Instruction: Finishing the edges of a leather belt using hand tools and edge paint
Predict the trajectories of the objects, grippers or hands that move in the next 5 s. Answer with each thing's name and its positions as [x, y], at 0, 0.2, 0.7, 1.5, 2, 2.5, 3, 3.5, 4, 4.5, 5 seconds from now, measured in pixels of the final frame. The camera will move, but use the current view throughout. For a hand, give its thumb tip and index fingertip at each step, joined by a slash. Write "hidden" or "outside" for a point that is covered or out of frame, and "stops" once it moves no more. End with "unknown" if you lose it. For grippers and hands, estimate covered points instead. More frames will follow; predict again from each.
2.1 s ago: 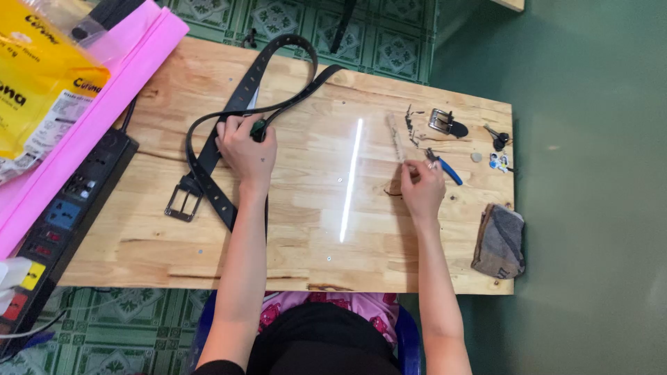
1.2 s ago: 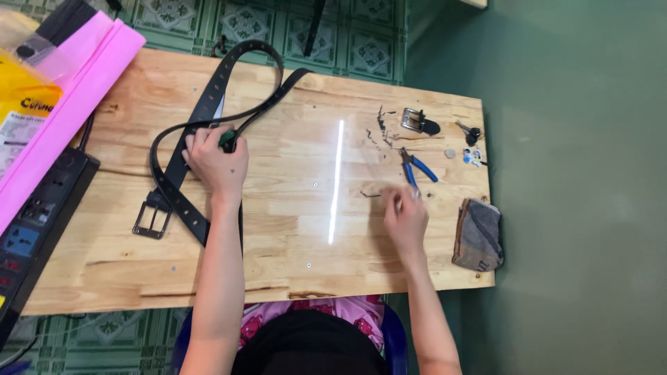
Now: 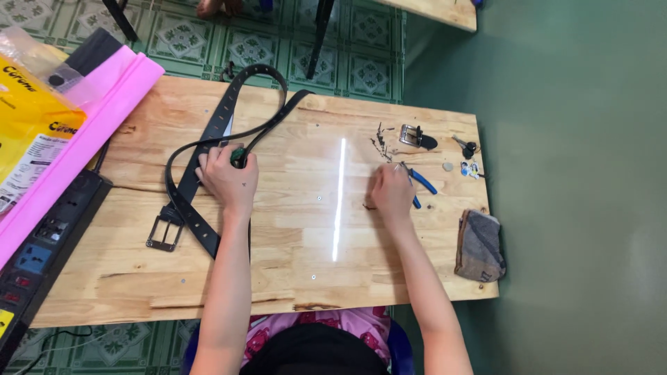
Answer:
clear plastic ruler: [373, 158] [382, 143] [379, 143] [383, 151] [356, 183] [366, 180] [443, 199] stops
green-handled screwdriver: [239, 156] [238, 156] [240, 157] [240, 156] [240, 156] [240, 155] [262, 160] [263, 166] [328, 177] [354, 154] [374, 158]
black leather strap without buckle: [256, 141] [256, 141] [256, 141] [256, 141] [256, 141] [256, 141] [256, 141] [256, 141] [256, 141] [268, 196] [324, 196]
left hand: [249, 159]/[241, 148] [249, 161]/[240, 150] [249, 159]/[242, 149] [249, 160]/[242, 150] [250, 160]/[242, 149] [251, 161]/[242, 149] [264, 164]/[262, 151] [270, 155]/[265, 149] [318, 182]/[328, 158] [276, 199]/[257, 196] [336, 136]/[333, 136]
right hand: [379, 176]/[381, 176] [390, 162]/[392, 161] [386, 160]/[387, 158] [389, 168]/[390, 168] [367, 196]/[368, 194] [376, 195]/[377, 195] [446, 211]/[447, 210] [430, 215]/[431, 214] [324, 181]/[324, 164] [354, 157]/[359, 154] [373, 157]/[379, 158]

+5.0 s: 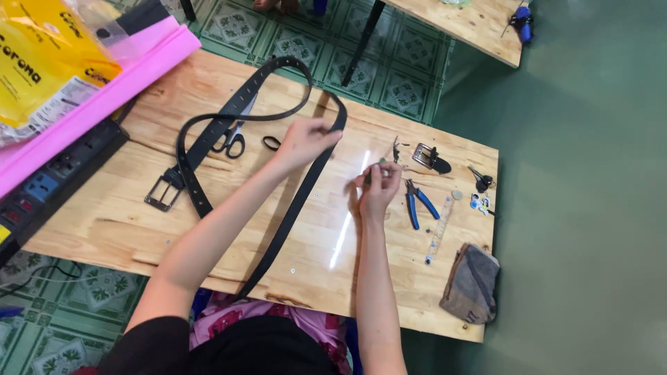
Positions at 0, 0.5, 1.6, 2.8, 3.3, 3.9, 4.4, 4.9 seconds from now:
green-handled screwdriver: [379, 167] [350, 176] [369, 161] [354, 169] [353, 170] [347, 168] stops
black leather strap without buckle: [308, 185] [327, 176] [323, 149] [327, 137] [330, 136] stops
left hand: [342, 135]/[340, 135] [347, 103]/[345, 90] [330, 160]/[331, 140] [329, 146]/[336, 137] [333, 147]/[338, 136] [333, 146]/[338, 137] [332, 148]/[338, 144] [332, 150]/[337, 147]
right hand: [378, 165]/[385, 167] [329, 179]/[331, 175] [367, 161]/[356, 158] [346, 165]/[347, 155] [346, 165]/[346, 155] [345, 166]/[342, 156] stops

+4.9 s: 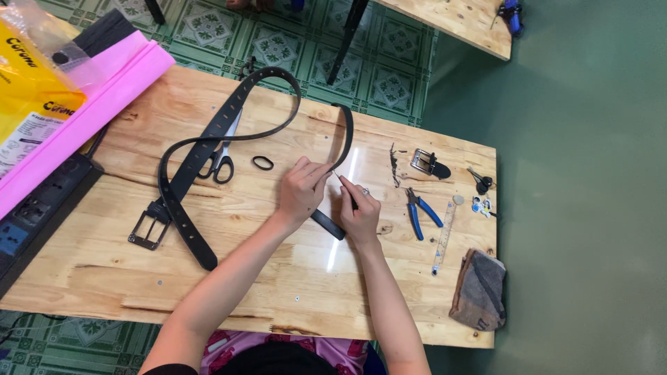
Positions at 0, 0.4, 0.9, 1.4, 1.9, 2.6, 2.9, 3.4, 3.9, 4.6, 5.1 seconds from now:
green-handled screwdriver: [346, 192] [345, 190] [342, 192] [341, 189] [346, 189] [339, 175] [332, 176] stops
black leather strap without buckle: [331, 169] [332, 169] [331, 170] [332, 171] [338, 173] [319, 171] [318, 171] [318, 165] [317, 167] [314, 166] [316, 162]
left hand: [330, 170]/[334, 167] [330, 170]/[332, 167] [328, 172]/[332, 171] [328, 175]/[331, 174] [332, 176]/[337, 175] [323, 172]/[325, 170] [319, 173]/[327, 171] [316, 170]/[321, 170] [315, 173]/[319, 171] [312, 172]/[322, 164] [310, 169]/[320, 157]
right hand: [342, 187]/[338, 178] [341, 187]/[338, 177] [340, 190]/[336, 179] [344, 190]/[337, 182] [348, 189]/[342, 183] [352, 186]/[341, 175] [347, 183]/[335, 171] [331, 175]/[325, 172] [334, 182]/[331, 175] [350, 186]/[335, 172] [333, 174]/[326, 170]

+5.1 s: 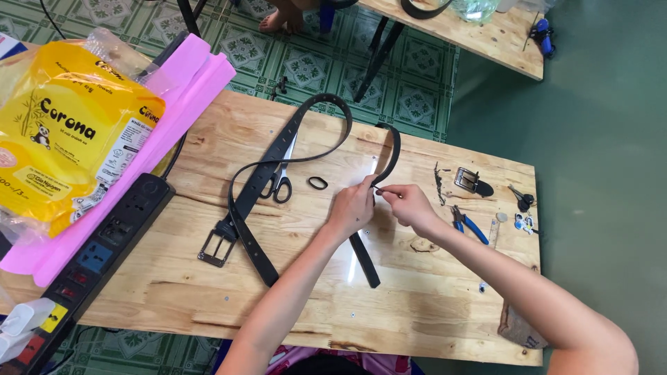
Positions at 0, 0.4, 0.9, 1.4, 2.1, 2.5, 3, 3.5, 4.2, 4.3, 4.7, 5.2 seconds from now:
green-handled screwdriver: [384, 192] [382, 193] [383, 192] [383, 192] [396, 198] [391, 195] [393, 197] [389, 196] [392, 197] [391, 196] [403, 203] [396, 199]
left hand: [369, 191]/[377, 179] [369, 193]/[378, 180] [371, 194]/[380, 180] [370, 193]/[379, 178] [376, 192]/[384, 177] [377, 193]/[386, 180] [378, 195]/[386, 183] [377, 195]/[385, 182] [378, 197]/[387, 183] [377, 196]/[386, 184] [382, 196]/[390, 183] [375, 195]/[382, 178]
right hand: [387, 194]/[379, 190] [393, 207]/[383, 194] [401, 204]/[384, 190] [396, 204]/[383, 189] [388, 204]/[395, 195] [402, 202]/[396, 195] [393, 196]/[388, 200] [398, 205]/[393, 195] [404, 206]/[399, 203] [400, 208]/[395, 198] [393, 210]/[396, 194] [390, 195]/[388, 198]

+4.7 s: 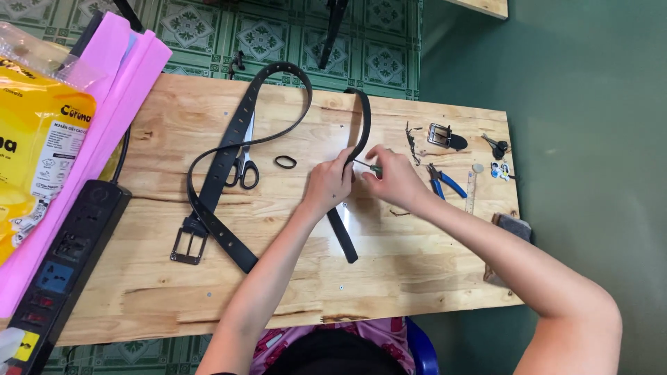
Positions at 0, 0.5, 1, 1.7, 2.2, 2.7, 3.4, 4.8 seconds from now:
green-handled screwdriver: [374, 169] [365, 166] [376, 165] [388, 177] [390, 176] [390, 176] [392, 178] [383, 178]
black leather strap without buckle: [349, 160] [347, 156] [332, 156] [345, 161] [343, 161] [341, 165] [338, 164] [322, 161]
left hand: [351, 166]/[357, 150] [344, 165]/[349, 147] [339, 151]/[343, 149] [348, 154]/[356, 158] [350, 156]/[353, 160] [353, 162]/[351, 157] [353, 157]/[349, 150] [335, 147]/[325, 133]
right hand: [365, 178]/[366, 161] [358, 163]/[357, 167] [382, 165]/[369, 165] [380, 171]/[380, 169] [382, 171]/[380, 170] [381, 170]/[379, 169] [383, 172]/[382, 171] [376, 174]/[374, 174]

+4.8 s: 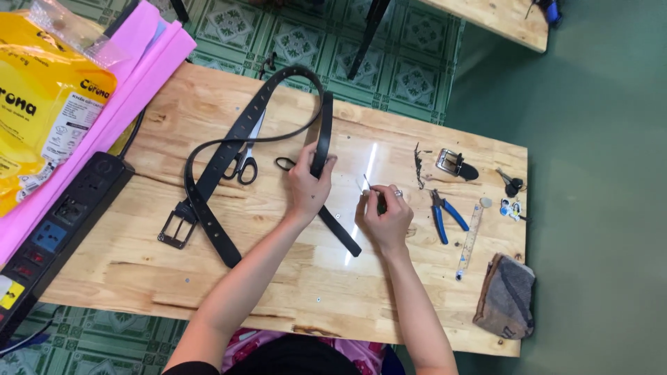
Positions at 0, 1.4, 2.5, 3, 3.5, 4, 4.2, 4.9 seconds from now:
green-handled screwdriver: [377, 197] [378, 199] [378, 197] [376, 200] [377, 203] [377, 204] [375, 206] [371, 209]
left hand: [333, 158]/[324, 143] [336, 161]/[329, 151] [332, 166]/[328, 154] stops

